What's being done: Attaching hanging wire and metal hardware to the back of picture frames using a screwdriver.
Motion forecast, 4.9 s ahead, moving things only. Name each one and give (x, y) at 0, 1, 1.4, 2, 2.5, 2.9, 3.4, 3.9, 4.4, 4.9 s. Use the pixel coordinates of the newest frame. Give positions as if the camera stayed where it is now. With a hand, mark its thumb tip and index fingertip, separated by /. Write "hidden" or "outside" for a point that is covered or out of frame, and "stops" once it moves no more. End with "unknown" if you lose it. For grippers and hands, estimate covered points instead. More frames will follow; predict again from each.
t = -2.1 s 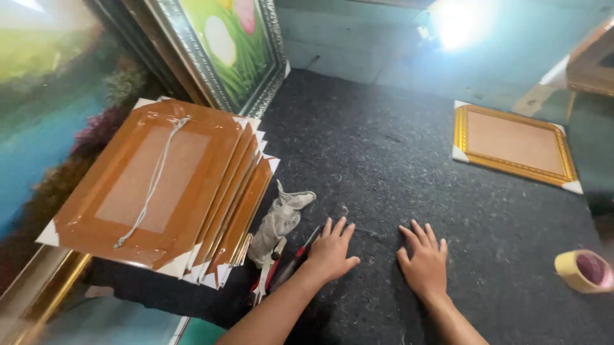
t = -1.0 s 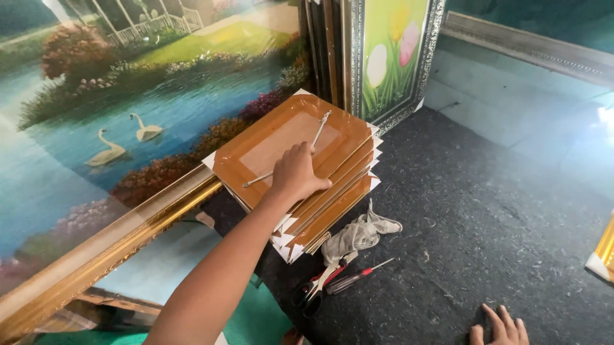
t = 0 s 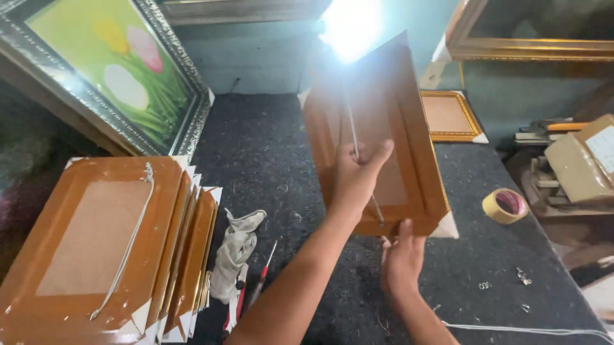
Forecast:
brown-backed picture frame with white hanging cord: (374, 144) (342, 238) (337, 196) (361, 212) (352, 223) stops
screwdriver with red and clear handle: (262, 277) (262, 277) (262, 277) (262, 277) (262, 277) (268, 272) (262, 261) (295, 225) (330, 219) (324, 222)
left hand: (389, 145)/(366, 149) (341, 223)/(343, 220) (368, 160)/(363, 176) (383, 221)/(380, 212) (359, 279)/(357, 243) (274, 281)/(263, 273) (261, 277)/(260, 265) (303, 231)/(294, 225) (305, 250)/(296, 225) (305, 252)/(298, 228)
right hand: (408, 220)/(415, 206) (401, 222)/(404, 208) (412, 189)/(421, 172) (392, 244)/(393, 243) (385, 258)/(391, 283) (318, 241)/(324, 262) (288, 258)/(281, 266) (304, 250)/(299, 255) (336, 239)/(329, 241) (331, 239)/(323, 242)

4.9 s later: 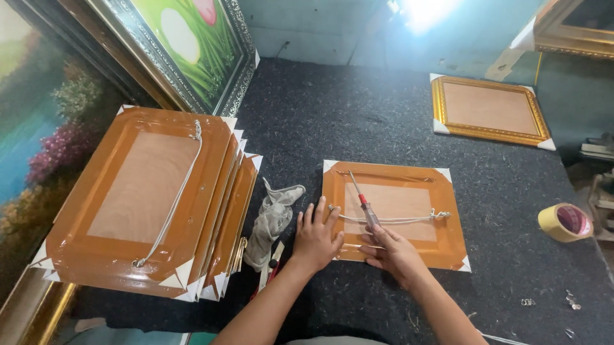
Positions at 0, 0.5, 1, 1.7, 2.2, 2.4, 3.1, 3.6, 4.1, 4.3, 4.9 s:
screwdriver with red and clear handle: (366, 206) (382, 183) (377, 179) (377, 191) (369, 191) (366, 191) (361, 188) (342, 189) (338, 181) (334, 175) (334, 180)
left hand: (342, 233)/(338, 208) (341, 234)/(342, 210) (331, 226)/(328, 204) stops
right hand: (375, 226)/(363, 227) (395, 197)/(395, 194) (399, 189)/(392, 189) (400, 193)/(397, 200) (385, 190)/(385, 195) (382, 188)/(385, 191) (369, 184)/(379, 185) (339, 182)/(347, 177) (348, 183)/(329, 172) (336, 183)/(325, 153) (336, 186)/(331, 172)

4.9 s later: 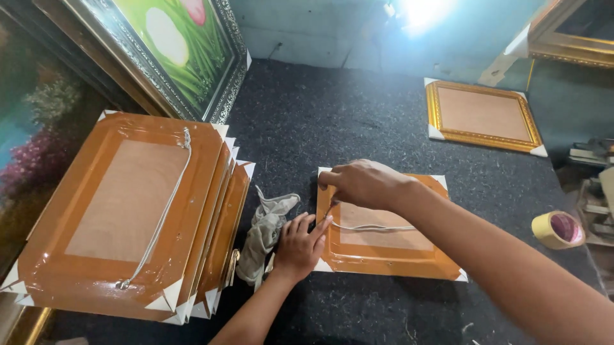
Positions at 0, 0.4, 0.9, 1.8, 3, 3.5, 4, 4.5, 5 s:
right hand: (333, 200)/(328, 186) (349, 198)/(340, 187) (339, 184)/(339, 175) (337, 184)/(344, 182) (352, 196)/(347, 188) (341, 183)/(357, 177) (351, 196)/(345, 192) (334, 194)/(346, 185) (351, 201)/(327, 184)

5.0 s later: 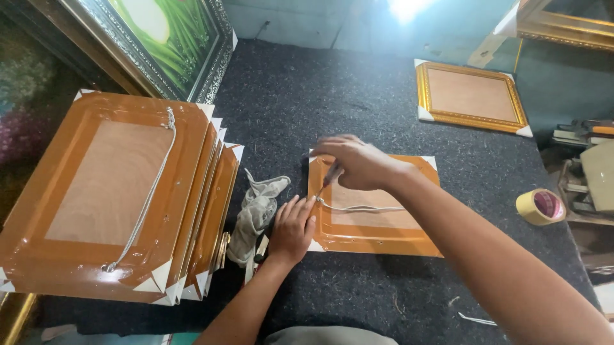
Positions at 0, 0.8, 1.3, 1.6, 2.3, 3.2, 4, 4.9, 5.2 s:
right hand: (342, 179)/(317, 163) (349, 178)/(319, 164) (346, 173)/(339, 157) (346, 177)/(326, 171) (348, 174)/(337, 174) (343, 176)/(322, 166) (349, 174)/(331, 173) (322, 179)/(335, 133) (349, 173)/(345, 166)

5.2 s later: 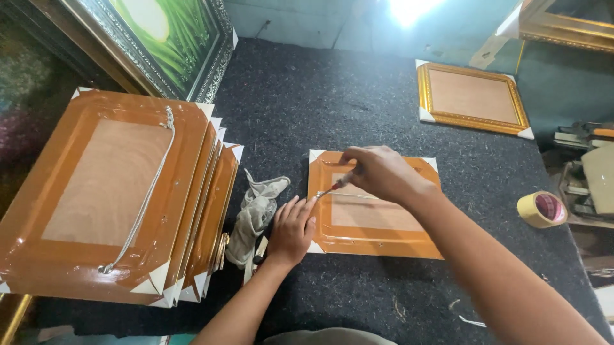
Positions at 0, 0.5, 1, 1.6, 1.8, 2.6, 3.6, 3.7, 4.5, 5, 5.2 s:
screwdriver with red and clear handle: (341, 182) (365, 209) (371, 213) stops
right hand: (350, 175)/(346, 167) (391, 214)/(391, 199) (336, 203)/(336, 194) (316, 203)/(322, 196) (313, 201)/(322, 197) (341, 196)/(340, 189) (574, 324)/(585, 320) (573, 328)/(584, 323) (517, 251)/(515, 242) (339, 209)/(339, 203) (339, 202)/(337, 194)

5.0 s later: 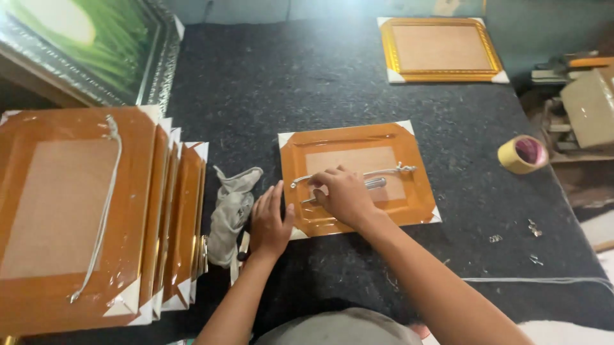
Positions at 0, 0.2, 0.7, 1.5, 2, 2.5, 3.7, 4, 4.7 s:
screwdriver with red and clear handle: (357, 189) (357, 189) (370, 190) (404, 184) (445, 180) (453, 194) (450, 155) (439, 148) (458, 181)
left hand: (290, 205)/(280, 181) (288, 205)/(281, 181) (298, 205)/(285, 179) (417, 167)/(411, 166) (414, 178)/(407, 155) (403, 201)/(408, 181) (405, 201)/(415, 177) stops
right hand: (315, 192)/(314, 186) (314, 185)/(311, 177) (402, 209)/(398, 194) (415, 205)/(411, 188) (467, 188)/(460, 190) (479, 194)/(477, 197) (463, 149)/(462, 148) (446, 141)/(441, 138) (482, 180)/(479, 180)

